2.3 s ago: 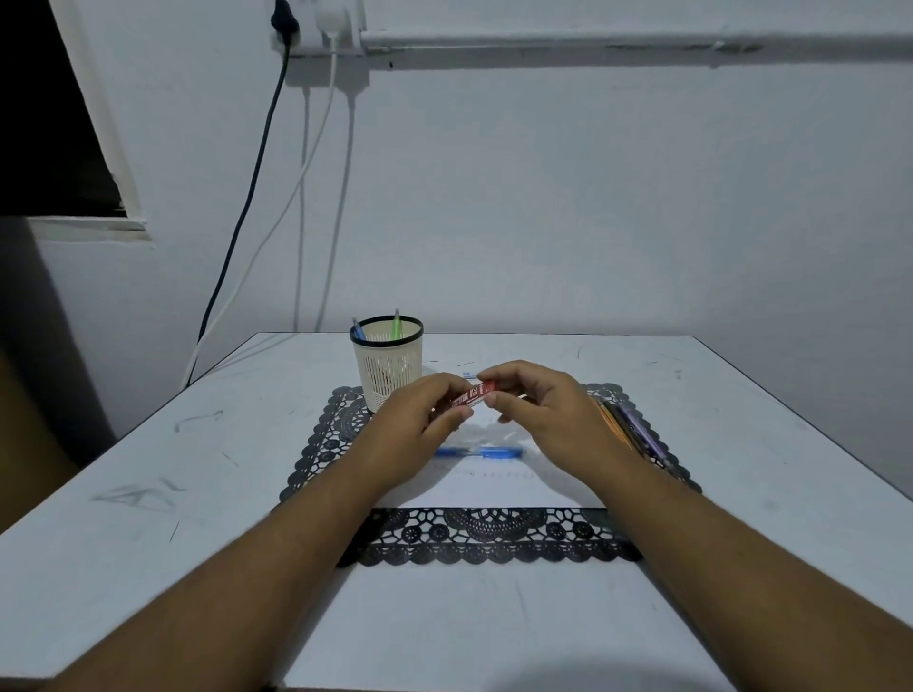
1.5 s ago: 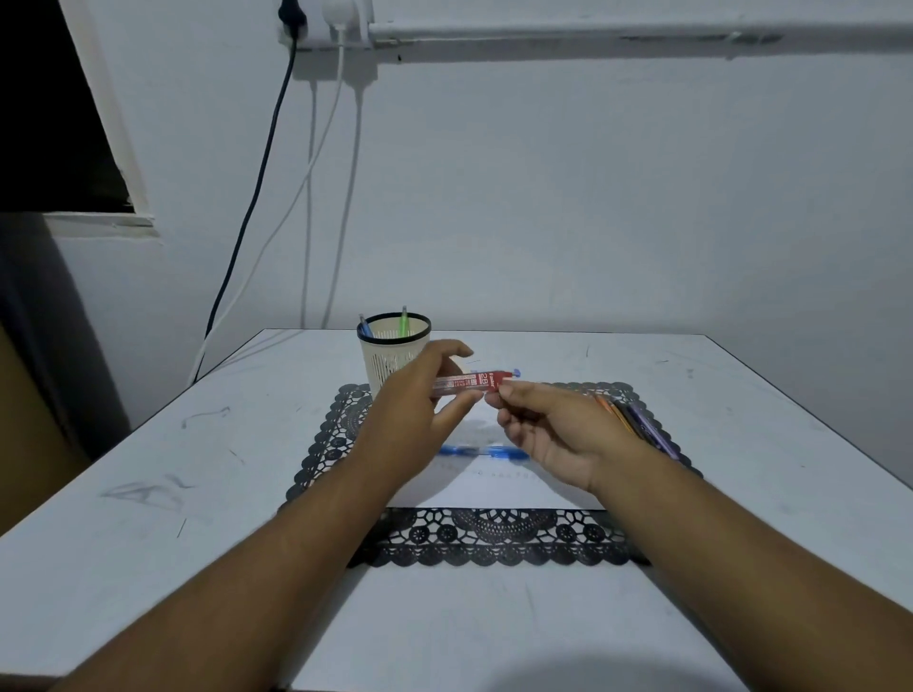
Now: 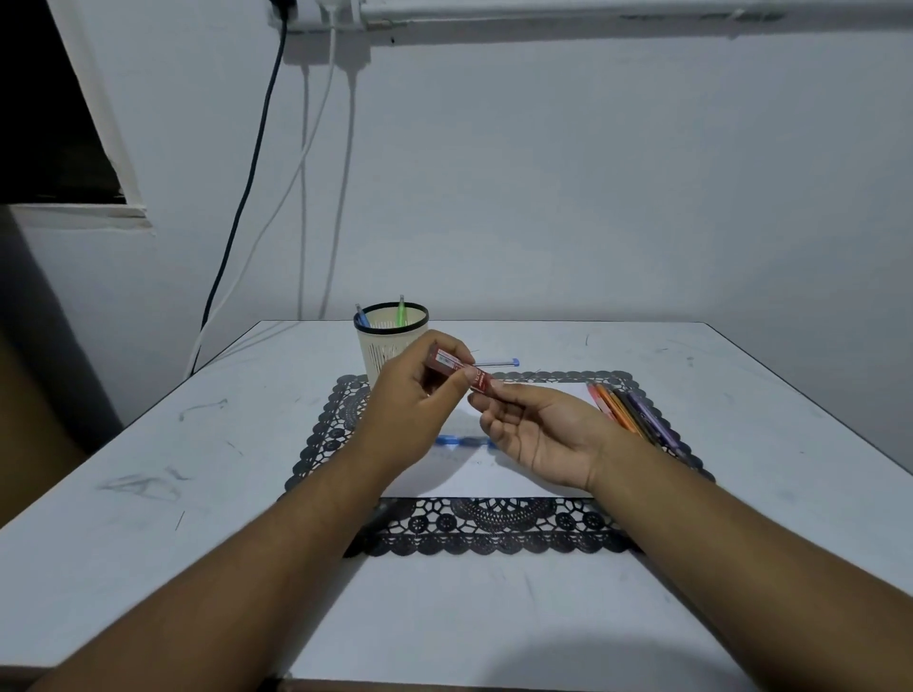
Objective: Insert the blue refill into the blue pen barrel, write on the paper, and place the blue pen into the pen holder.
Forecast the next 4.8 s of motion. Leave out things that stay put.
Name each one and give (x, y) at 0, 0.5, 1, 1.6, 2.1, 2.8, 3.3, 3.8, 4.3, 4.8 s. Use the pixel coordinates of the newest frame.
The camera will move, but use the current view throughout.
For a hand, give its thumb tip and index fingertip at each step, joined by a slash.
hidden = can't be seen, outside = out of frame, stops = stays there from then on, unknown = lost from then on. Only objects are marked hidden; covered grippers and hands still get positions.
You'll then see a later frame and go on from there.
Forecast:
red refill case: (459, 370) (466, 373) (458, 371) (486, 384) (478, 368) (476, 365) (483, 375) stops
left hand: (472, 369)/(471, 363) (476, 373)/(479, 366) (480, 373)/(477, 366) (493, 403)/(491, 357) (486, 369)/(491, 353) (483, 362)/(487, 349) (475, 399)/(481, 375) (482, 405)/(485, 384) stops
right hand: (485, 390)/(469, 395) (482, 404)/(467, 398) (483, 388)/(470, 390) (509, 369)/(506, 370) (484, 381)/(470, 382) (489, 385)/(476, 387) (519, 349)/(518, 355) (515, 356)/(510, 351) (517, 355)/(514, 348) (521, 346)/(519, 339)

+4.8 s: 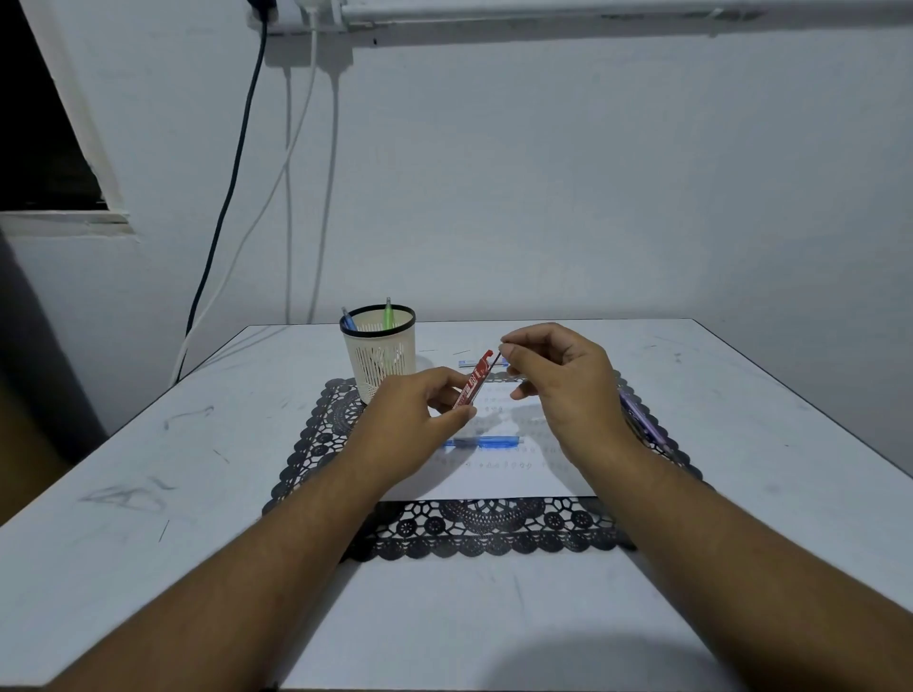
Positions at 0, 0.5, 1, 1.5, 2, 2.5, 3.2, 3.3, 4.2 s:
red refill case: (474, 381) (477, 385) (478, 387) (478, 387) (479, 388) (461, 383) (468, 362) (476, 360) (469, 381)
thin pen refill: (494, 362) (499, 363) (502, 362) (506, 356) (513, 349) (571, 349) (558, 357) (562, 358) (546, 386)
left hand: (470, 410)/(475, 390) (471, 414)/(477, 391) (471, 416)/(475, 393) (472, 417)/(476, 396) (473, 416)/(476, 394) (465, 398)/(460, 338) (465, 375)/(481, 333) (468, 364)/(488, 333) (471, 440)/(470, 431)
right hand: (507, 346)/(504, 340) (503, 344)/(512, 347) (511, 339)/(518, 342) (513, 337)/(519, 339) (529, 319)/(533, 325) (575, 326)/(573, 328) (554, 336)/(552, 334) (555, 338)/(555, 333) (546, 355)/(547, 346)

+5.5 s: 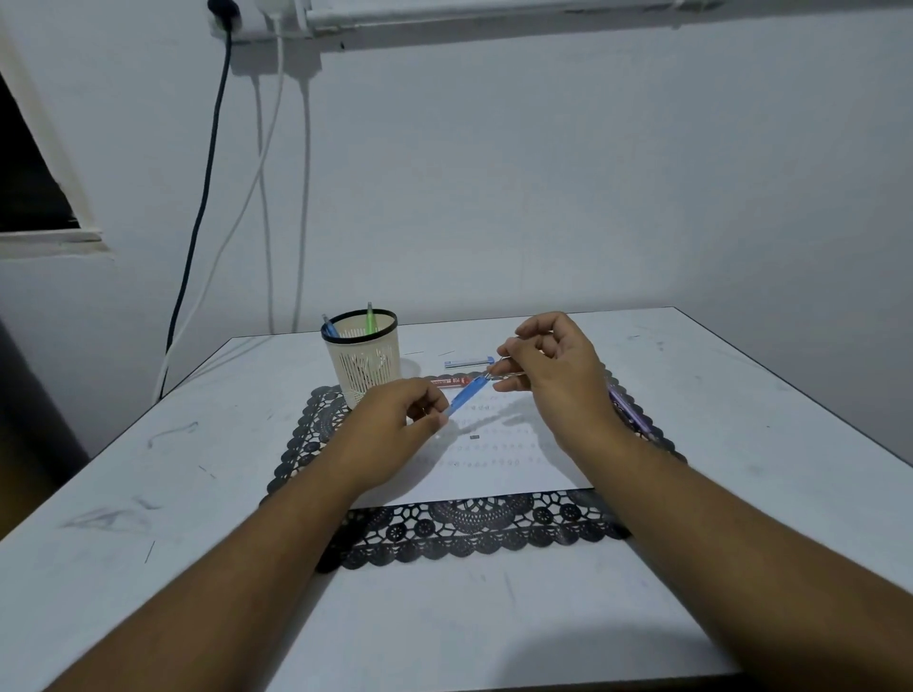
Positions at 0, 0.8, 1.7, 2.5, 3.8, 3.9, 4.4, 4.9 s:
blue pen barrel: (451, 407) (451, 403) (452, 403) (450, 402) (426, 404) (427, 404) (436, 411) (438, 409)
left hand: (442, 415)/(445, 419) (445, 408)/(449, 415) (447, 408)/(450, 413) (443, 405)/(448, 408) (423, 407)/(426, 409) (424, 409)/(428, 409) (434, 415)/(438, 416) (435, 413)/(439, 414)
right hand: (512, 340)/(518, 336) (514, 333)/(519, 330) (514, 336)/(516, 335) (493, 360)/(489, 362) (493, 373)/(477, 372) (492, 371)/(476, 370) (487, 373)/(485, 369) (485, 370)/(482, 371)

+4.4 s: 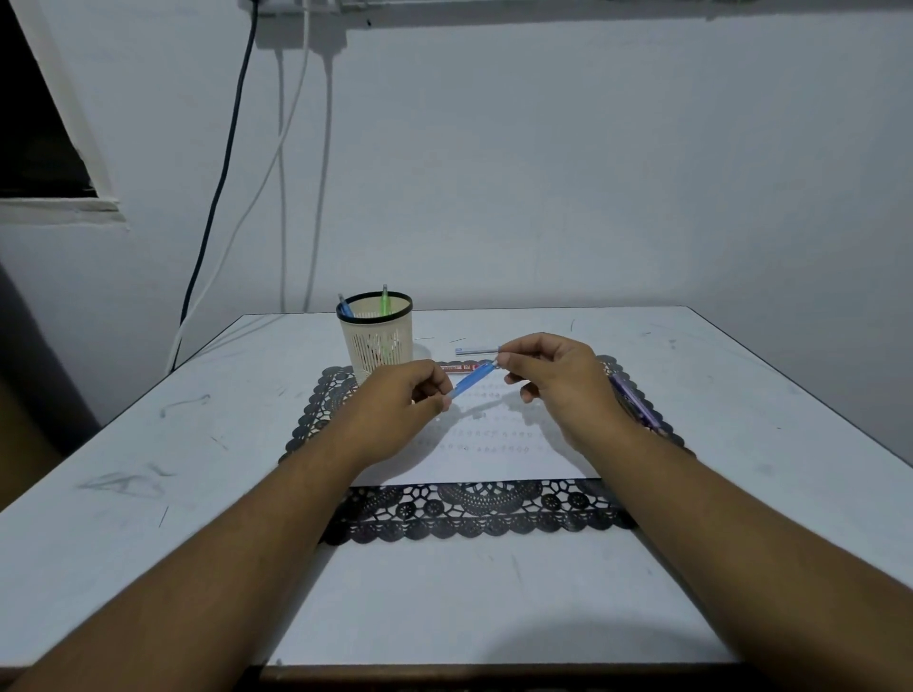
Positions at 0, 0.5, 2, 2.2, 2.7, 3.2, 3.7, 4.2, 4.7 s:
blue pen barrel: (451, 394) (453, 392) (440, 393) (444, 394) (447, 387) (452, 387) (485, 348) (506, 340) (509, 341)
small pen end cap: (478, 415) (478, 415) (497, 367) (497, 366) (498, 362) (500, 326) (502, 285) (549, 293) (554, 294)
left hand: (447, 398)/(451, 399) (447, 397)/(452, 398) (434, 395)/(436, 401) (439, 394)/(441, 398) (441, 389)/(444, 391) (446, 391)/(452, 390) (471, 396)/(469, 397) (467, 384)/(463, 393) (466, 384)/(469, 391)
right hand: (502, 359)/(500, 355) (500, 357)/(497, 357) (505, 362)/(496, 363) (498, 365)/(492, 364) (506, 353)/(498, 355) (499, 353)/(491, 359) (492, 299)/(472, 311) (548, 289)/(535, 321) (548, 294)/(541, 324)

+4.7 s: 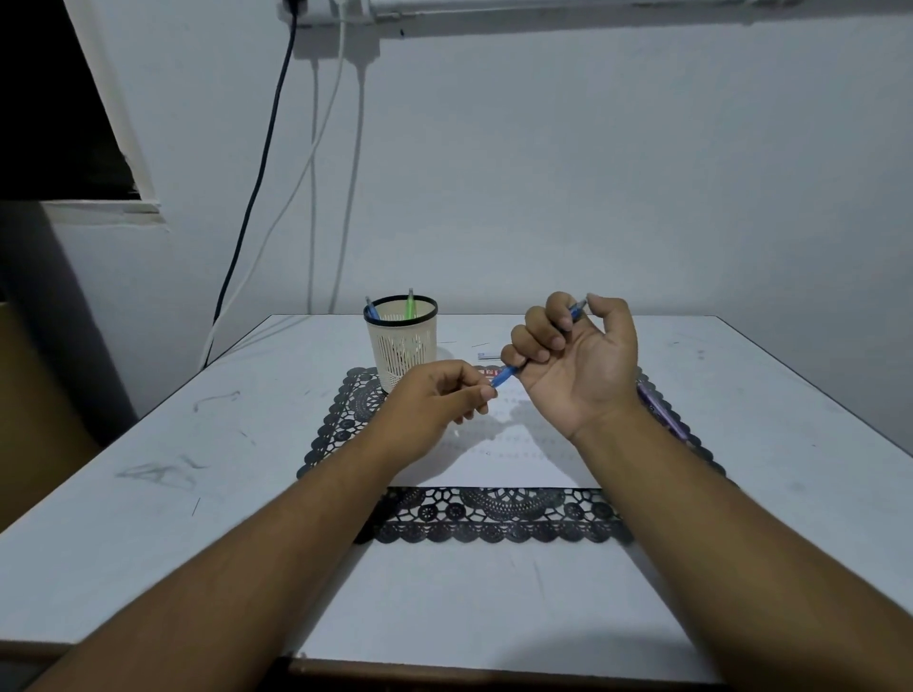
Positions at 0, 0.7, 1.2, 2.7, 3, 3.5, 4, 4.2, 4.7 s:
right hand: (575, 301)/(568, 332) (572, 296)/(557, 325) (574, 310)/(569, 340) (578, 306)/(576, 338) (578, 306)/(577, 338) (579, 305)/(579, 336) (577, 307)/(578, 337) (581, 305)/(577, 338) (595, 304)/(582, 336)

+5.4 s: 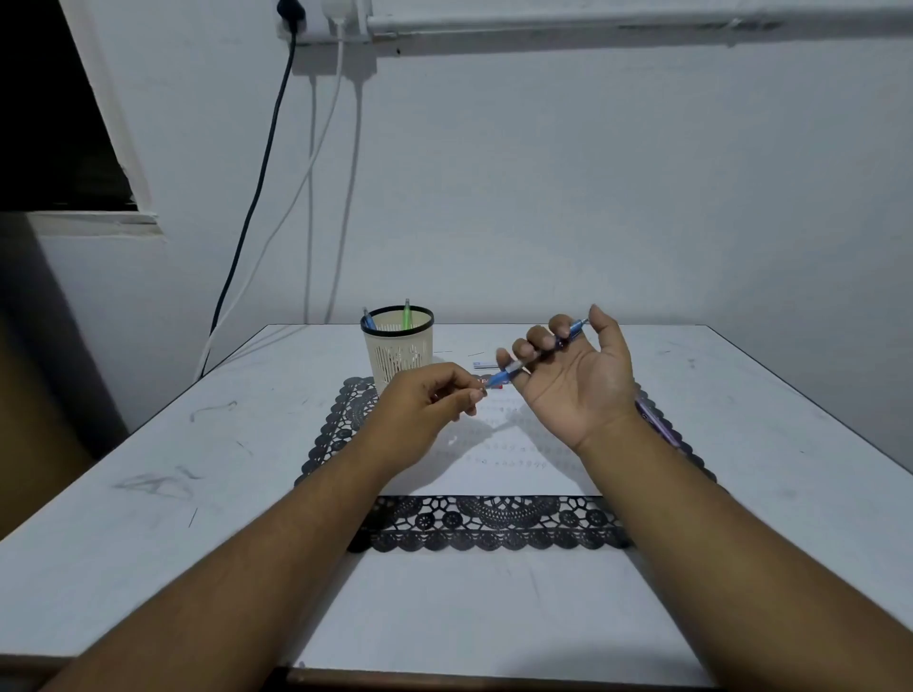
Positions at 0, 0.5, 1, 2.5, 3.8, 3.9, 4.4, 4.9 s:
blue pen barrel: (534, 355) (552, 376) (522, 385) (462, 416) (471, 417) stops
small pen end cap: (586, 321) (598, 354) (570, 358) (496, 371) (505, 371) stops
left hand: (473, 392)/(479, 396) (407, 402)/(403, 420) (412, 421)/(390, 436) stops
right hand: (578, 305)/(559, 338) (512, 373)/(505, 381) (477, 418)/(475, 407) (434, 454)/(439, 450) (443, 452)/(449, 450) (442, 454)/(449, 450) (447, 453)/(455, 452) (449, 455)/(457, 452)

